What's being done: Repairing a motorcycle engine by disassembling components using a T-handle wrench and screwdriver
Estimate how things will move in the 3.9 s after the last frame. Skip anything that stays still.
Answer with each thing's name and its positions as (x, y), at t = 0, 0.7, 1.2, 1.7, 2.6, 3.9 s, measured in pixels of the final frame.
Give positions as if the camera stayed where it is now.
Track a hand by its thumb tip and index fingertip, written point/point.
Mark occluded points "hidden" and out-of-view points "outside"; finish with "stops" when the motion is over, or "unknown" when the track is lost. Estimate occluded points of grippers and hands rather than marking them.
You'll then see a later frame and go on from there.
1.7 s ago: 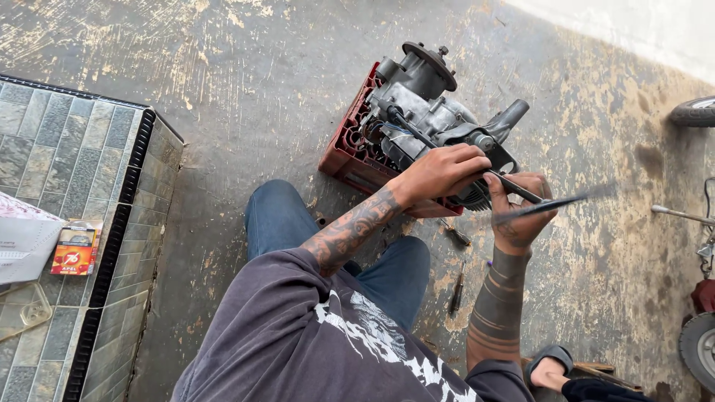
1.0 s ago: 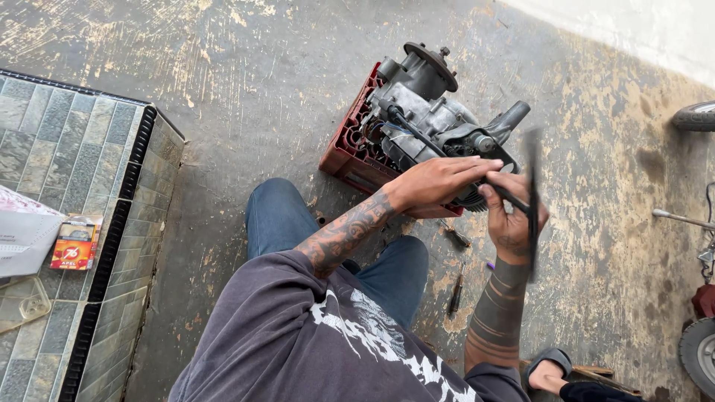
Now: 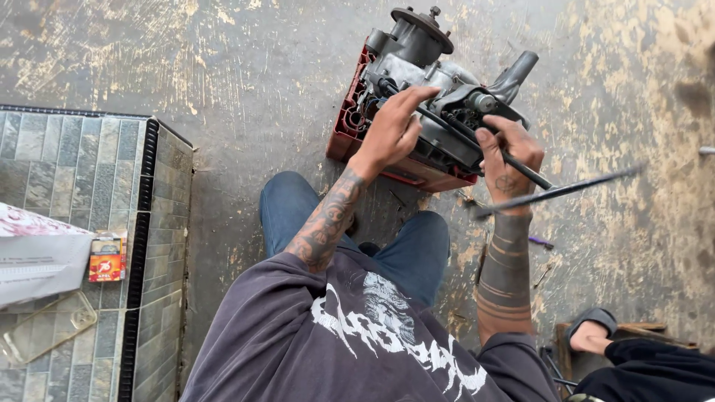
black T-handle socket wrench: (487, 146) (545, 247) (482, 276) (347, 228) (334, 220) (333, 226)
left hand: (413, 121)/(440, 90) (426, 200)/(437, 174) (418, 257)/(412, 250) (323, 223)/(313, 220) (308, 215)/(301, 213) (306, 214)/(297, 213)
right hand: (484, 124)/(487, 127) (571, 238)/(545, 246) (466, 255)/(457, 258) (492, 208)/(495, 208) (459, 111)/(483, 96) (462, 157)/(479, 127)

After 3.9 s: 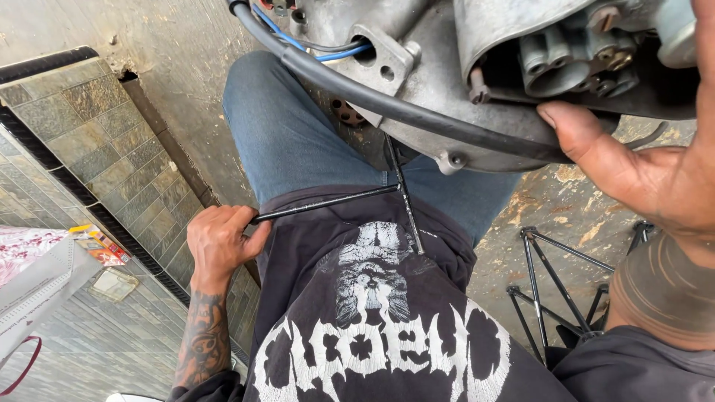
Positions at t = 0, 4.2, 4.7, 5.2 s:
black T-handle socket wrench: (307, 208) (320, 119) (325, 123) (318, 147)
left hand: (263, 212)/(248, 223) (282, 129)/(266, 134) (285, 132)/(270, 138) (285, 156)/(272, 157)

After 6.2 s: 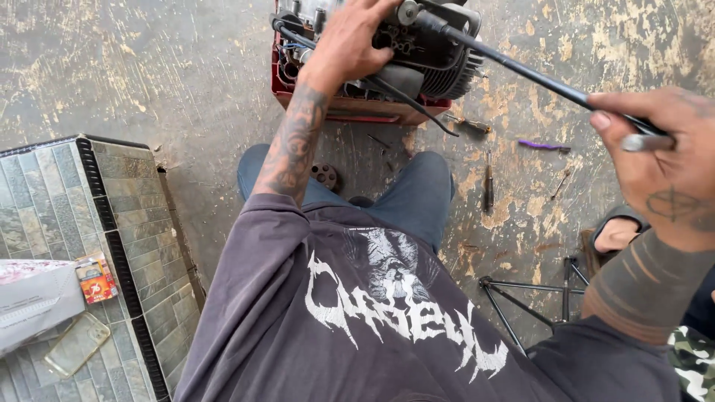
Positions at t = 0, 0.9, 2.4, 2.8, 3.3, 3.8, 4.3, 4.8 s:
black T-handle socket wrench: (525, 71) (484, 90) (474, 99) (467, 75) (473, 77) (470, 67) (477, 68) (479, 69)
left hand: (381, 48)/outside (388, 54)/outside (437, 65)/(444, 40) (442, 64)/(443, 42) (444, 66)/(446, 41) (446, 63)/(448, 38) stops
right hand: (599, 114)/(601, 99) (510, 103)/(508, 103) (486, 123)/(522, 98) (526, 89)/(548, 69) (528, 131)/(546, 87) (558, 104)/(539, 90) (511, 102)/(537, 89) (568, 104)/(588, 107)

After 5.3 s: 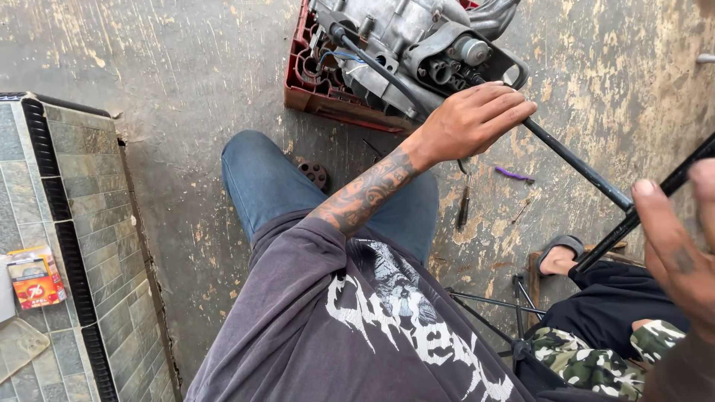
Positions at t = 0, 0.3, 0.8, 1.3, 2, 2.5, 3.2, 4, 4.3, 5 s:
black T-handle socket wrench: (553, 145) (551, 143) (563, 154) (539, 173) (514, 185) (502, 195) (497, 182) (503, 198) (493, 201) (496, 211)
left hand: (515, 122)/(532, 103) (515, 120)/(531, 99) (533, 134)/(554, 119) (507, 150)/(526, 131) (489, 149)/(501, 134) (491, 154)/(504, 135) (493, 177)/(498, 149) (507, 190)/(504, 145) (493, 192)/(489, 156) (485, 197)/(495, 153)
right hand: (658, 201)/(650, 186) (636, 206)/(605, 187) (646, 239)/(650, 217) (602, 235)/(615, 240) (569, 239)/(552, 234) (527, 261)/(533, 236) (502, 198)/(496, 185) (516, 191)/(504, 183) (503, 197)/(499, 183) (511, 202)/(501, 193)

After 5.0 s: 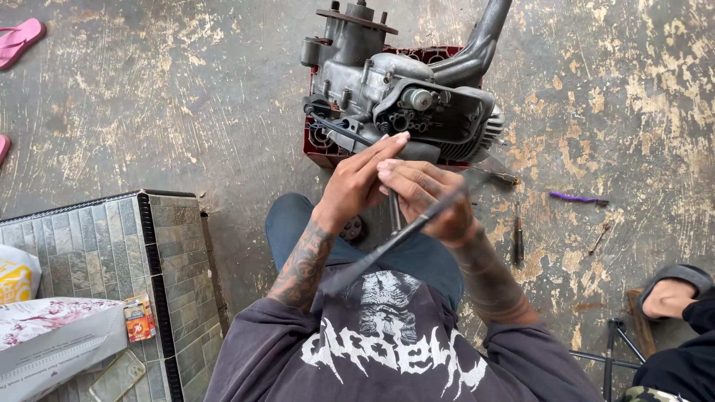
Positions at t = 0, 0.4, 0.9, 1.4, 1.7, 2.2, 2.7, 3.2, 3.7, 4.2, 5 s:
black T-handle socket wrench: (394, 195) (394, 190) (396, 197) (397, 195) (404, 195) (307, 187) (250, 200) (248, 195) (249, 197) (242, 195) (177, 182)
left hand: (387, 184)/(402, 143) (389, 177)/(399, 148) (391, 173)/(403, 146) (390, 172)/(405, 145) (395, 180)/(406, 157) (335, 168)/(339, 160) (286, 176)/(286, 167) (289, 173)/(283, 164) (289, 173)/(284, 164) (281, 171)/(276, 162) (207, 169)/(198, 159)
right hand: (388, 183)/(380, 176) (390, 191)/(378, 179) (389, 192)/(381, 178) (388, 189)/(391, 179) (387, 190)/(395, 169) (410, 120)/(411, 93) (406, 111)/(410, 88) (409, 120)/(411, 93) (417, 146)/(423, 87) (413, 141)/(419, 85) (409, 141)/(424, 92)

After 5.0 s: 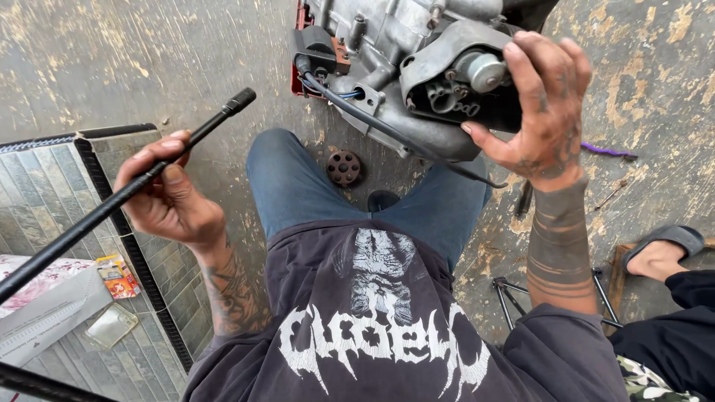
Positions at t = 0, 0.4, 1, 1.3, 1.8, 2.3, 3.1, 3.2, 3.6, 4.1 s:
black T-handle socket wrench: (121, 197) (136, 155) (159, 141) (158, 143) (208, 251) outside (631, 316) (647, 323) (638, 302) (577, 289)
left hand: (165, 166)/(147, 155) (171, 138)/(155, 126) (186, 130)/(173, 119) (186, 135)/(171, 122) (286, 223)/(286, 221) (525, 358)/(549, 342) (473, 193)/(495, 170) (396, 137)/(393, 101) (400, 127)/(411, 85) (480, 171)/(526, 144)
right hand: (460, 120)/(503, 47) (416, 141)/(430, 83) (402, 137)/(439, 81) (399, 125)/(433, 73) (439, 256)/(449, 228) (546, 385)/(550, 364) outside/(703, 359) (698, 391)/(704, 350) (656, 330)/(670, 307) (566, 296)/(572, 273)

